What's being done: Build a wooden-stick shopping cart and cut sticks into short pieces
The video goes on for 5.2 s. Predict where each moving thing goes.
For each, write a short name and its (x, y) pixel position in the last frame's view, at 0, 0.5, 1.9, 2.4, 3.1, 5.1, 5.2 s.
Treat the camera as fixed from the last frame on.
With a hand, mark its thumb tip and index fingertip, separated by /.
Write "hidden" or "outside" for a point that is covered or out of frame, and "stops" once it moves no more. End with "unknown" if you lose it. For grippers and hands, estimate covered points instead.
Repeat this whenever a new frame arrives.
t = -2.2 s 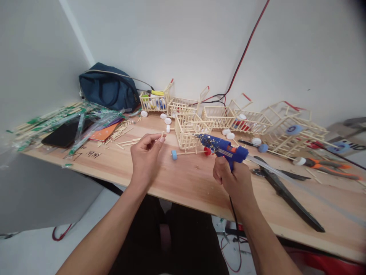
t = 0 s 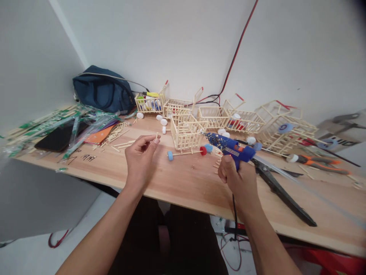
blue hot glue gun: (232, 148) (234, 148) (230, 148) (213, 146) (213, 147) hidden hidden
thin wooden stick: (157, 137) (157, 136) (156, 138) (155, 137) (155, 138) (192, 164) (192, 164)
left hand: (159, 140)/(159, 138) (158, 140)/(159, 138) (158, 140)/(158, 138) (157, 140)/(157, 138) (157, 140)/(157, 138) (189, 159)/(185, 159) (189, 158)/(185, 158)
right hand: (224, 156)/(227, 178) (227, 155)/(229, 176) (224, 158)/(219, 173) (208, 153)/(208, 171) (206, 156)/(212, 176) unknown

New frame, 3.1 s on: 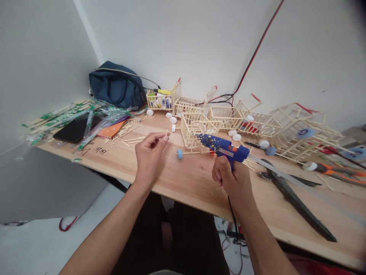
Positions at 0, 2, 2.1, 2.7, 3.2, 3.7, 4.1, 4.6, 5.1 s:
blue hot glue gun: (226, 148) hidden hidden (354, 203) stops
thin wooden stick: (166, 134) (204, 164) (203, 163) (207, 159) (216, 157) (202, 137) (199, 133) stops
left hand: (168, 137)/(168, 135) (202, 158)/(197, 158) (202, 157)/(196, 157) (200, 154)/(195, 155) (206, 153)/(202, 155) (192, 147)/(184, 137) (187, 137)/(185, 128) (187, 135)/(192, 129) (190, 131)/(191, 130)

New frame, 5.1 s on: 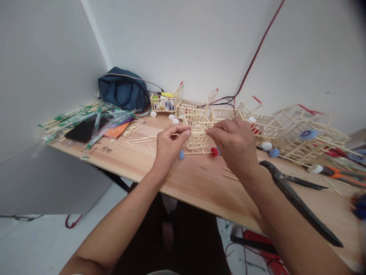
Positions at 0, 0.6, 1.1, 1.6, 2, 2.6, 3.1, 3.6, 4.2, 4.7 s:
right hand: (213, 132)/(208, 136) (212, 132)/(208, 136) (211, 132)/(207, 136) (208, 133)/(202, 134) (207, 133)/(202, 135) (207, 133)/(202, 136) (207, 134)/(201, 137) (206, 135)/(202, 135) (227, 130)/(224, 128) (216, 134)/(219, 130)

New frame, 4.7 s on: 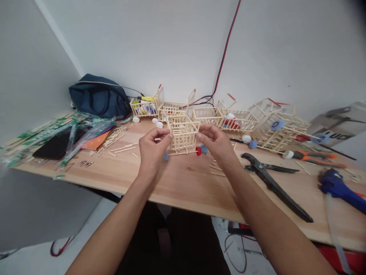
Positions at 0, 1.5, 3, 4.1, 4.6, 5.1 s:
thin wooden stick: (184, 134) (175, 134) hidden hidden hidden hidden
wooden-stick cart with red and blue wheels: (183, 135) (183, 135) (183, 135) (176, 143) stops
left hand: (172, 135)/(171, 133) (172, 135)/(171, 134) (168, 142)/(161, 128) (160, 156)/(167, 140) (148, 146)/(146, 133) (161, 147)/(158, 131)
right hand: (196, 135)/(199, 131) (180, 138)/(174, 137) (220, 127)/(214, 122) (199, 150)/(194, 149) (203, 147)/(198, 150) (203, 144)/(197, 141)

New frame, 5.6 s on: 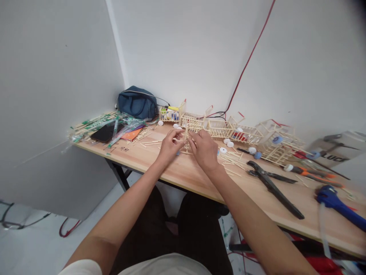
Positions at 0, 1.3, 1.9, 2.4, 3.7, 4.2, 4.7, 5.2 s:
left hand: (186, 142)/(184, 131) (190, 153)/(186, 149) (200, 160)/(199, 159) (179, 142)/(180, 144) (181, 143)/(176, 139) (154, 138)/(150, 138) (141, 131)/(140, 134) (157, 142)/(160, 140)
right hand: (191, 138)/(188, 136) (222, 151)/(215, 161) (219, 152)/(213, 161) (206, 150)/(203, 143) (217, 149)/(213, 139) (226, 162)/(221, 155) stops

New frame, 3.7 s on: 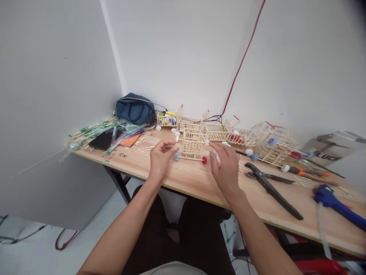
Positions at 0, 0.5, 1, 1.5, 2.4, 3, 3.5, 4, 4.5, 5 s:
blue hot glue gun: (330, 199) (330, 199) (330, 199) (330, 199) (330, 199) (334, 200) (328, 178) (250, 165) (253, 158) (239, 143)
thin wooden stick: hidden hidden hidden hidden (172, 156) (176, 157) (182, 167) (199, 177) (224, 192) (163, 156)
left hand: (179, 148)/(174, 144) (151, 144)/(148, 144) (139, 137)/(138, 140) (155, 147)/(158, 145) (176, 159)/(174, 159) (180, 159)/(174, 158) (189, 169)/(184, 168) (274, 206)/(265, 215) (250, 196)/(244, 195) (166, 159)/(163, 151)
right hand: (214, 153)/(210, 143) (223, 165)/(218, 158) (222, 165)/(217, 158) (224, 165)/(219, 159) (283, 178)/(270, 176) (339, 206)/(339, 206) (314, 189)/(309, 188) (252, 179)/(254, 165) (243, 165)/(240, 166) (232, 146)/(226, 151)

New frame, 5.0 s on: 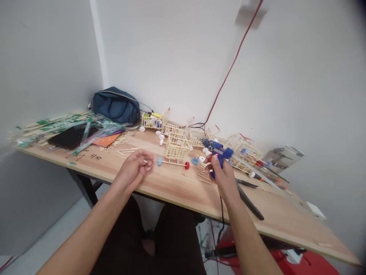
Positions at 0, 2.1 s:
thin wooden stick: (145, 161) (139, 151)
left hand: (149, 164)/(146, 156) (147, 151)/(140, 150)
right hand: (214, 154)/(208, 159) (211, 154)/(209, 166)

